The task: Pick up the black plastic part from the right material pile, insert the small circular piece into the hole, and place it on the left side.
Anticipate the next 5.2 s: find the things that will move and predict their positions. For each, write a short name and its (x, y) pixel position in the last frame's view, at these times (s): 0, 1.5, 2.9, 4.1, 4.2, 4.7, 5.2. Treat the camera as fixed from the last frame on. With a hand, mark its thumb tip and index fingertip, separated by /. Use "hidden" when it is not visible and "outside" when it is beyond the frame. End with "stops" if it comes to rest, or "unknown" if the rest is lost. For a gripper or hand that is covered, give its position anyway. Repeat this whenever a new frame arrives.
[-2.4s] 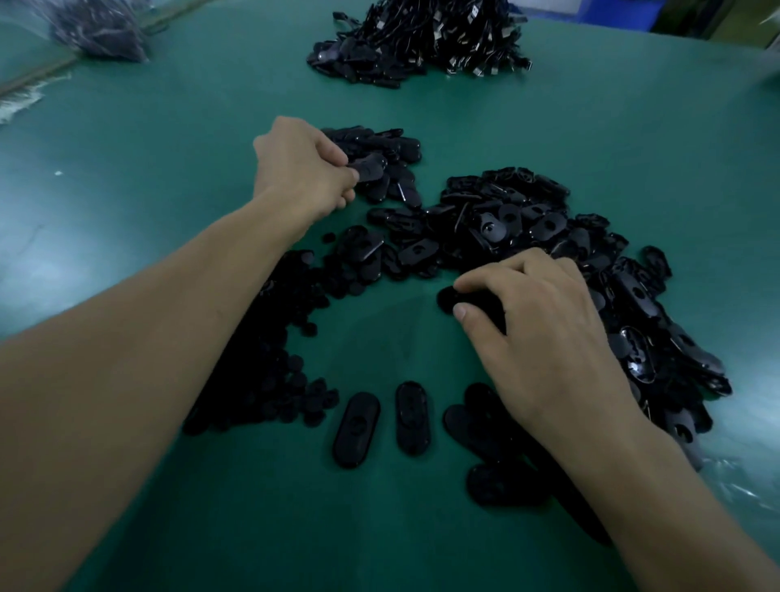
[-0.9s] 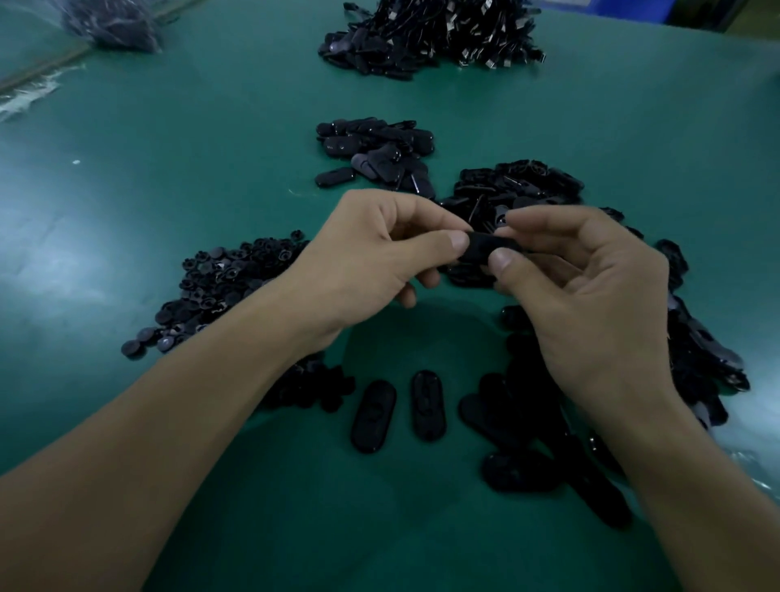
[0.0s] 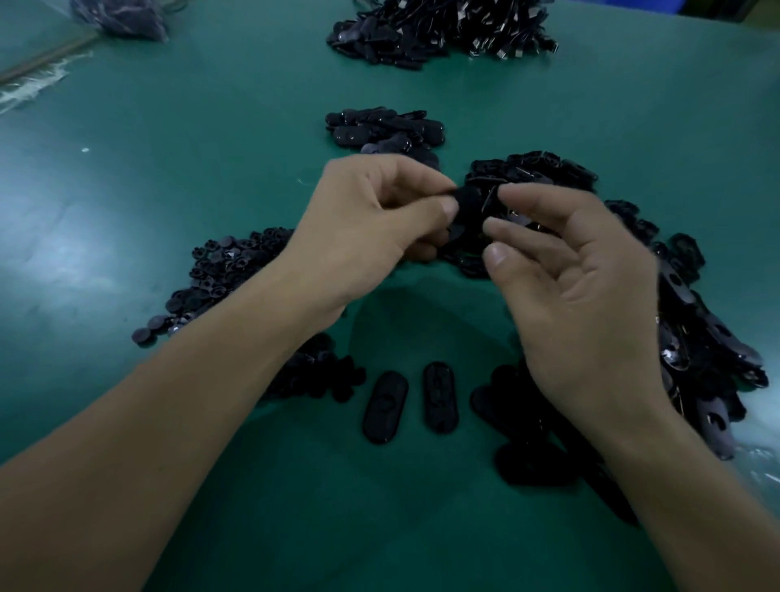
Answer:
black oval plastic part: (461, 203) (441, 210) (475, 216) (487, 248) (486, 252) (475, 266) (465, 259)
small black circular piece: hidden (475, 259) (502, 232) hidden hidden hidden hidden
left hand: (449, 209)/(453, 201) (444, 222)/(433, 202) (466, 243)/(452, 222) (474, 265)/(492, 237) (473, 268)/(491, 242) (474, 283)/(494, 262) (466, 274)/(482, 256)
right hand: (490, 247)/(499, 195) (478, 260)/(469, 257) (504, 232)/(513, 219) (491, 252)/(514, 232) (489, 254)/(530, 238) (484, 268)/(534, 273) (477, 272)/(495, 271)

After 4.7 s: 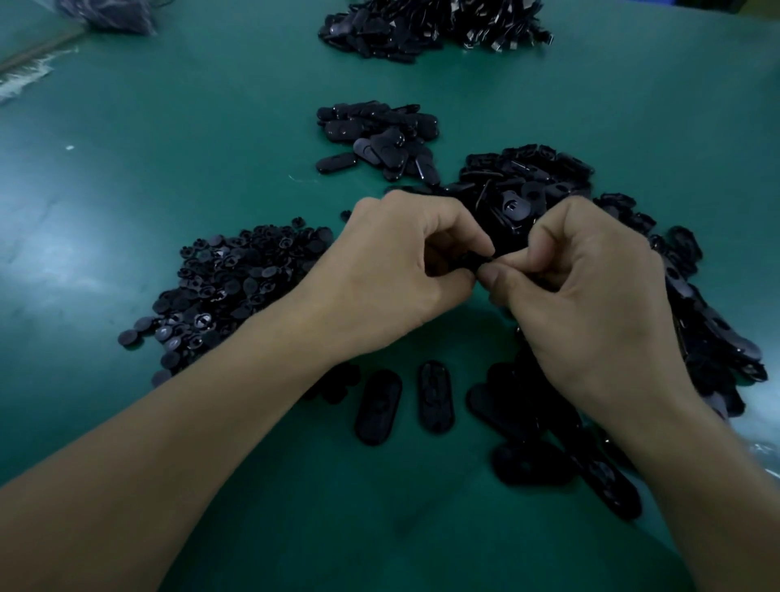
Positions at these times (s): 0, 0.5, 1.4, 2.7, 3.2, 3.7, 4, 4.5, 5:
black oval plastic part: (470, 261) (459, 255) (479, 242) (389, 140) (374, 130) (369, 140) stops
black oval plastic part: hidden hidden hidden (383, 227) (383, 227) (389, 220) (390, 223) (366, 165) (390, 176)
left hand: (469, 279)/(490, 257) (462, 270)/(477, 251) (471, 257)/(481, 234) (375, 145)/(380, 132) (365, 136)/(339, 112) (415, 224)/(377, 225) (407, 224)/(383, 234) (394, 169)/(372, 190) (388, 170)/(392, 160)
right hand: (479, 263)/(530, 268) (473, 267)/(491, 266) (481, 255)/(489, 237) (466, 276)/(458, 278) (459, 285)/(453, 290) (460, 285)/(455, 290) (455, 284)/(449, 287) (421, 290)/(405, 254) (388, 283)/(382, 279)

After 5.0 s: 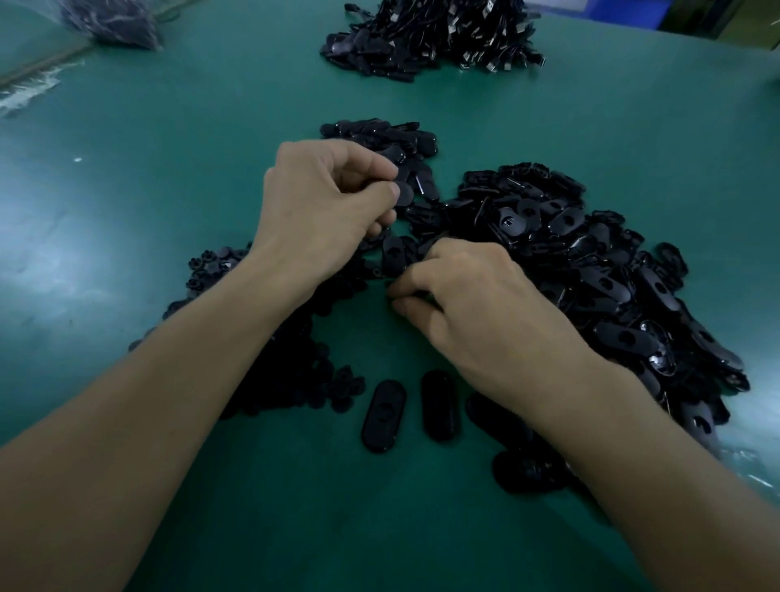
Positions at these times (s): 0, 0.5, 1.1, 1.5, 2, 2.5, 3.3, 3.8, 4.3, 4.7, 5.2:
black oval plastic part: (395, 193) (409, 206) (439, 223) (463, 222) (454, 217) (480, 232) (492, 240) (488, 248) (467, 263) (469, 253) (487, 241)
small black circular piece: (390, 294) (460, 267) (485, 253) (503, 239) (493, 241) hidden hidden hidden hidden hidden hidden
left hand: (392, 186)/(396, 176) (411, 209)/(407, 193) (429, 234)/(433, 207) (448, 240)/(438, 222) (459, 227)/(468, 200) (470, 238)/(475, 216) (479, 245)/(484, 235) (482, 257)/(493, 236) (472, 276)/(478, 255) (470, 269)/(474, 248) (479, 260)/(485, 232)
right hand: (391, 294)/(385, 290) (469, 265)/(460, 272) (492, 258)/(478, 242) (511, 240)/(498, 225) (486, 245)/(494, 229) (500, 243)/(560, 249) (499, 244)/(561, 256) (492, 260)/(555, 270) (485, 265)/(529, 287) (487, 267)/(495, 263) (484, 254)/(493, 232)

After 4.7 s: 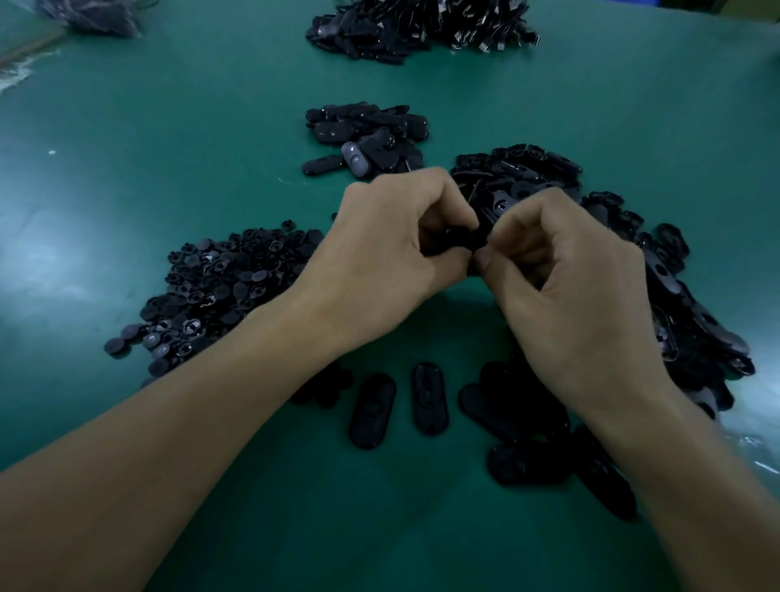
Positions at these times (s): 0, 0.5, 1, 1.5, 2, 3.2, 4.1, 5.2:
black oval plastic part: (458, 239) (476, 226) (475, 231) (478, 232) (370, 144) hidden hidden hidden
black oval plastic part: hidden hidden hidden hidden (385, 244) (381, 232) (404, 186) (456, 216)
small black circular piece: (405, 290) (405, 290) (405, 290) (405, 290) (405, 290) (405, 290) (431, 292) (490, 216)
left hand: (462, 257)/(465, 235) (471, 247)/(477, 217) (467, 247)/(475, 222) (472, 242)/(476, 225) (366, 146)/(356, 129) (413, 243)/(396, 216) (403, 189)/(407, 174) (445, 241)/(459, 204)
right hand: (479, 254)/(487, 249) (476, 240)/(484, 217) (476, 244)/(485, 230) (482, 241)/(487, 234) (483, 249)/(476, 236) (458, 270)/(453, 276) (435, 272)/(430, 288) (492, 218)/(491, 201)

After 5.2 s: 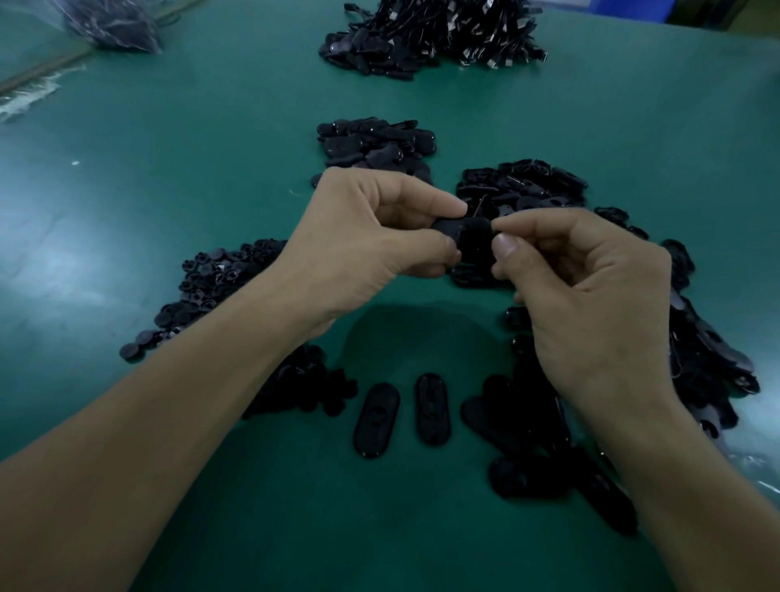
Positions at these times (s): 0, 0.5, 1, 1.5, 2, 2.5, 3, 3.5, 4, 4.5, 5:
black oval plastic part: (459, 232) (474, 249) (466, 269) (472, 246) (473, 241) (479, 249) (466, 245) (384, 158) hidden hidden hidden
black oval plastic part: hidden hidden hidden hidden hidden hidden hidden (366, 235) (366, 235) (373, 233) (382, 182)
left hand: (449, 255)/(463, 220) (461, 269)/(480, 238) (464, 291)/(488, 265) (463, 259)/(474, 232) (469, 253)/(480, 227) (475, 264)/(482, 245) (468, 251)/(473, 238) (375, 157)/(378, 144) (370, 154)/(364, 165) (383, 229)/(375, 227) (377, 159)/(376, 187)
right hand: (494, 234)/(493, 218) (482, 255)/(530, 247) (471, 272)/(517, 283) (469, 261)/(479, 235) (474, 252)/(488, 243) (478, 260)/(496, 259) (477, 259)/(480, 243) (461, 276)/(451, 275) (460, 286)/(452, 292) (458, 284)/(451, 290) (393, 308)/(379, 241)

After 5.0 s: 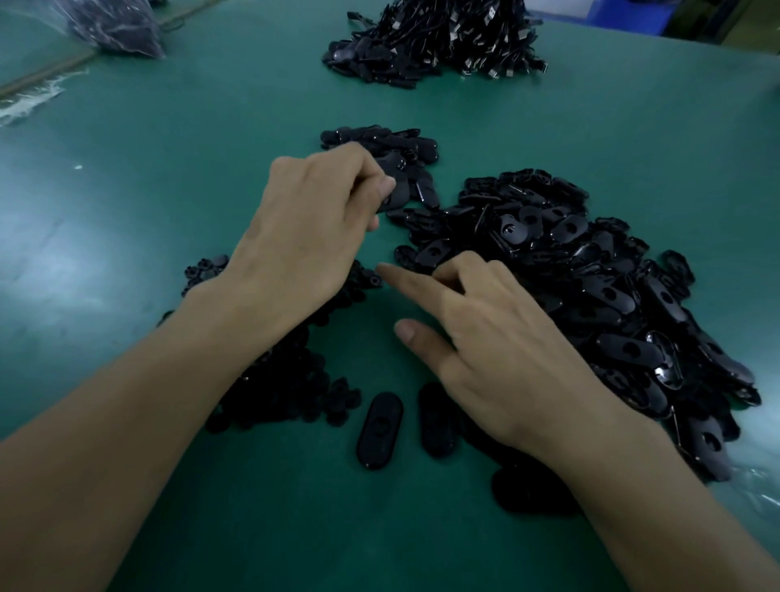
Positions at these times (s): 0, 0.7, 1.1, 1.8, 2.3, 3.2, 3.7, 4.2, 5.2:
black oval plastic part: (388, 192) (415, 223) (424, 227) (458, 252) (467, 262) (463, 269) (451, 268) (456, 262) (462, 269)
small black circular piece: (374, 281) (420, 315) (464, 277) (478, 256) hidden hidden hidden hidden hidden
left hand: (383, 169)/(381, 196) (407, 223)/(412, 212) (409, 238)/(424, 215) (443, 266)/(465, 244) (456, 278)/(480, 255) (457, 275)/(485, 258) (454, 278)/(474, 261) (452, 276)/(457, 256) (458, 277)/(470, 262)
right hand: (397, 317)/(383, 250) (427, 310)/(424, 319) (483, 275)/(462, 259) (478, 258)/(480, 246) (473, 265)/(482, 257) (472, 270)/(507, 254) (460, 277)/(479, 279) (464, 272)/(468, 255) (469, 280)/(481, 280)

